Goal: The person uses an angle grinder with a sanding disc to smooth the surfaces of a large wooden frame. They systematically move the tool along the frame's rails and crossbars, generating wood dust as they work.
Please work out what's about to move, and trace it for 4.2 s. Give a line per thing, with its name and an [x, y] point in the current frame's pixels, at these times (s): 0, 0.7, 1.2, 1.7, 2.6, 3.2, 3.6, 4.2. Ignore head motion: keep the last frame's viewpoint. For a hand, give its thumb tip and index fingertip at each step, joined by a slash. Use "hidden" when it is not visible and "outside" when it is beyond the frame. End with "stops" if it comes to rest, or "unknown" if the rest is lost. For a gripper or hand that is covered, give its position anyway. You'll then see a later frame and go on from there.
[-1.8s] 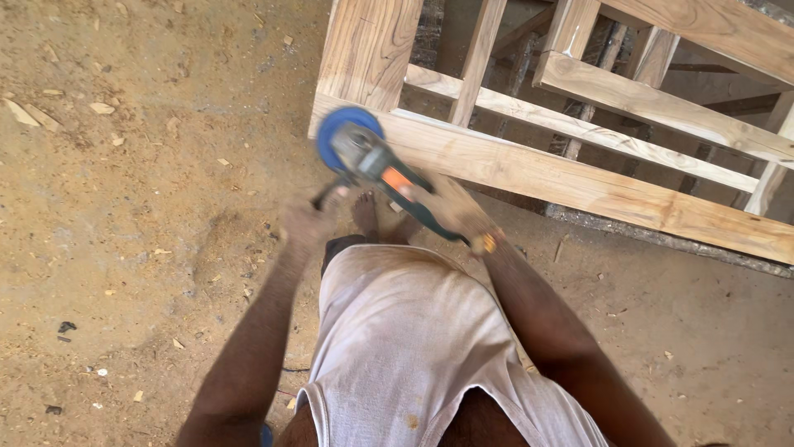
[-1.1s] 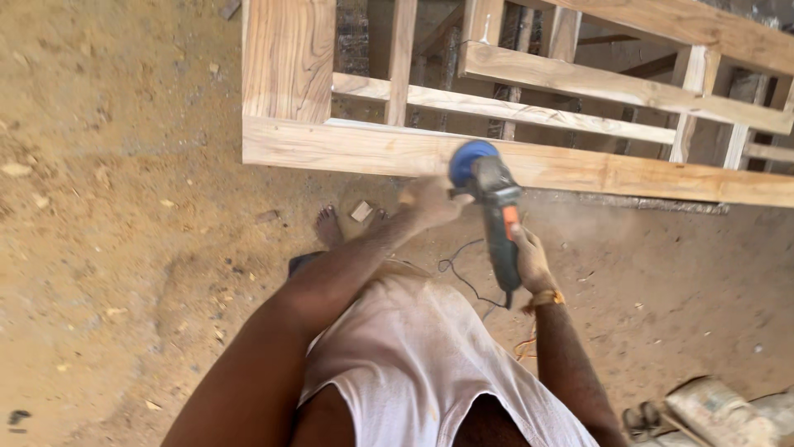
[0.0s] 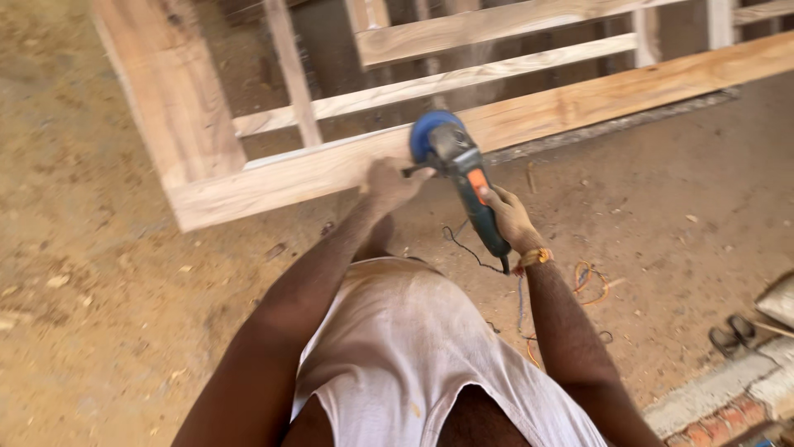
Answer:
angle grinder with blue sanding disc: [464, 169] [358, 219] [241, 243] [459, 191] [462, 183] [409, 164] [579, 154] [548, 154]
left hand: [432, 174]/[412, 182] [324, 242]/[323, 241] [220, 283]/[222, 284] [426, 205]/[412, 206] [430, 209]/[420, 206] [379, 193]/[376, 201] [548, 155]/[517, 165] [523, 156]/[508, 151]
right hand: [483, 189]/[477, 191] [381, 242]/[386, 223] [274, 261]/[289, 246] [485, 214]/[483, 209] [492, 204]/[486, 194] [442, 182]/[443, 171] [596, 178]/[578, 183] [565, 186]/[559, 181]

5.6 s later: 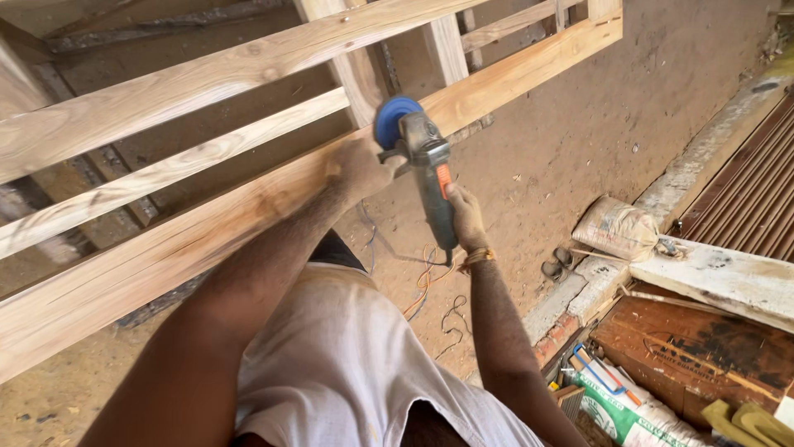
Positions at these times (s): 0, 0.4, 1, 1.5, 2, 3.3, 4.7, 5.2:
angle grinder with blue sanding disc: [428, 160] [420, 175] [39, 273] [240, 205] [437, 165] [308, 180] [67, 269] [298, 201]
left hand: [402, 164]/[383, 171] [393, 184]/[378, 187] [35, 324]/[56, 329] [207, 241]/[208, 240] [404, 171]/[388, 181] [274, 208]/[268, 211] [53, 317]/[63, 323] [263, 228]/[259, 230]
right hand: [451, 190]/[438, 195] [442, 200]/[430, 201] [75, 283]/[116, 253] [268, 225]/[282, 203] [458, 181]/[447, 185] [337, 200]/[342, 193] [117, 284]/[125, 255] [324, 219]/[328, 208]

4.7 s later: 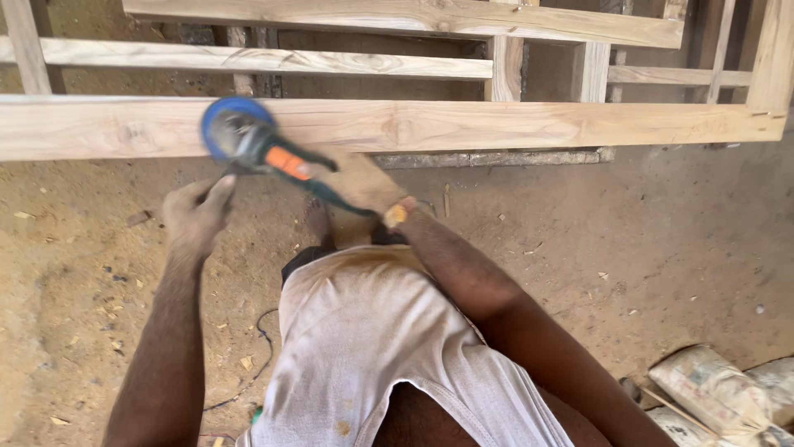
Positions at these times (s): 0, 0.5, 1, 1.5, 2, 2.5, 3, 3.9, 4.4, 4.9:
angle grinder with blue sanding disc: [264, 150] [447, 176] [436, 179] [273, 145] [65, 155] [206, 123] [160, 1] [161, 28] [203, 159] [215, 133]
left hand: [230, 186]/[229, 196] [408, 187]/[399, 190] [400, 187]/[388, 186] [241, 173]/[240, 175] [59, 201]/[73, 211] [172, 153]/[173, 149] [122, 29]/[129, 52] [127, 58]/[129, 81] [173, 190]/[179, 188] [175, 166]/[176, 162]
right hand: [305, 171]/[307, 158] [469, 197]/[467, 194] [455, 197]/[453, 191] [299, 161]/[314, 147] [81, 165]/[130, 151] [212, 140]/[242, 133] [177, 6]/[217, 24] [175, 32]/[216, 47] [210, 169]/[252, 151] [224, 150]/[276, 144]

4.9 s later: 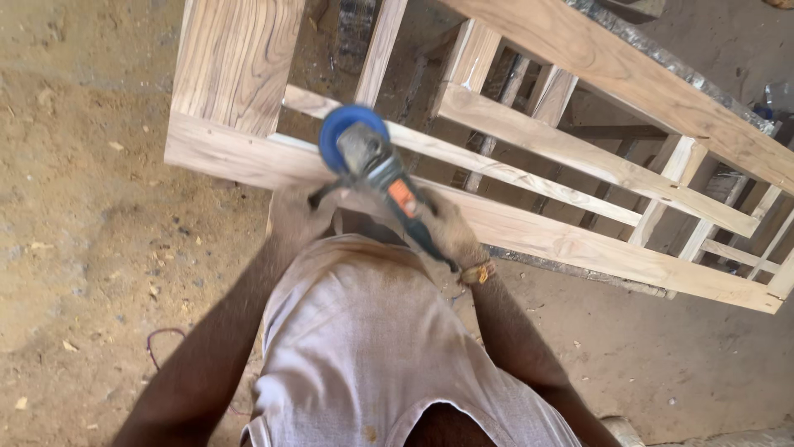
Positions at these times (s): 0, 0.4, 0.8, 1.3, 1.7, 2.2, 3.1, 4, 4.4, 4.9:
angle grinder with blue sanding disc: [386, 176] [397, 127] [419, 31] [393, 116] [386, 183] [336, 137] [507, 224] [449, 182] [545, 226] [574, 243]
left hand: [342, 192]/[335, 184] [352, 142]/[346, 138] [377, 37]/[359, 53] [351, 126]/[337, 123] [351, 195]/[344, 189] [298, 163]/[289, 160] [478, 213]/[465, 214] [413, 182]/[406, 177] [522, 214]/[501, 210] [554, 230]/[530, 226]
right hand: [409, 204]/[418, 195] [423, 153]/[428, 152] [447, 54]/[444, 70] [417, 137]/[419, 138] [411, 207]/[414, 191] [367, 162]/[385, 152] [521, 246]/[501, 250] [468, 211]/[468, 209] [556, 253]/[539, 252] [580, 267]/[558, 267]

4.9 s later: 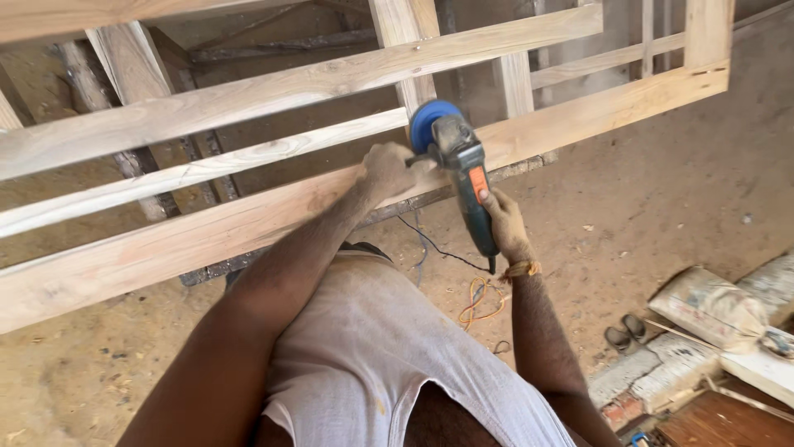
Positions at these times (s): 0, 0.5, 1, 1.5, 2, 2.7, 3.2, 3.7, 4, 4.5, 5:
angle grinder with blue sanding disc: [464, 165] [284, 188] [147, 228] [345, 192] [456, 147] [461, 145] [464, 177] [459, 152] [444, 130] [428, 121] [428, 121]
left hand: [430, 166]/[411, 175] [247, 209]/[241, 206] [120, 261]/[117, 262] [306, 207]/[300, 204] [421, 155]/[404, 161] [426, 150]/[410, 151] [432, 182]/[421, 180] [421, 157]/[406, 153] [408, 136]/[394, 128] [392, 132]/[377, 129] [393, 129]/[376, 131]
right hand: [480, 189]/[470, 196] [310, 215]/[320, 200] [169, 251]/[200, 230] [363, 217]/[375, 210] [478, 177]/[472, 177] [479, 180]/[467, 188] [481, 211]/[470, 212] [478, 182]/[466, 190] [465, 159]/[459, 171] [449, 149]/[448, 161] [452, 148]/[454, 157]

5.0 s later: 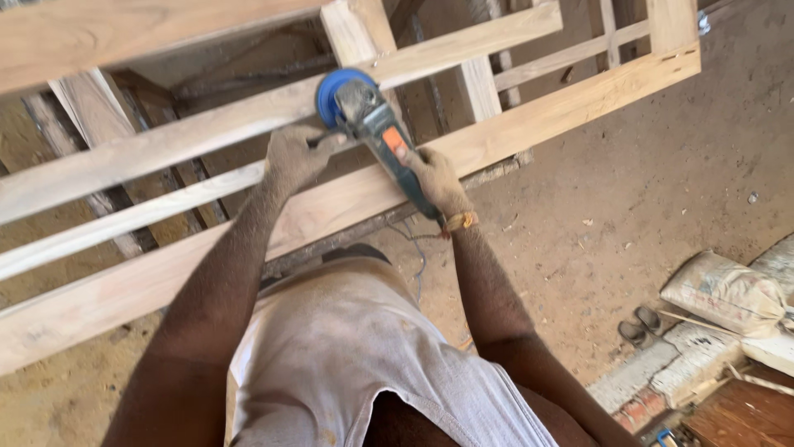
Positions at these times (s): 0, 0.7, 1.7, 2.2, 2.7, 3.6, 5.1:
angle grinder with blue sanding disc: [378, 128] [389, 141] [392, 139] [403, 153] [418, 141] [371, 101] [411, 122]
left hand: [344, 142]/[331, 147] [354, 155]/[346, 151] [355, 153]/[347, 148] [366, 162]/[356, 159] [385, 149]/[372, 152] [334, 114]/[321, 114] [374, 124]/[365, 123]
right hand: [403, 151]/[415, 159] [410, 165]/[418, 170] [411, 165]/[421, 172] [419, 175]/[424, 177] [438, 169]/[434, 170] [387, 126]/[400, 140] [425, 145]/[429, 156]

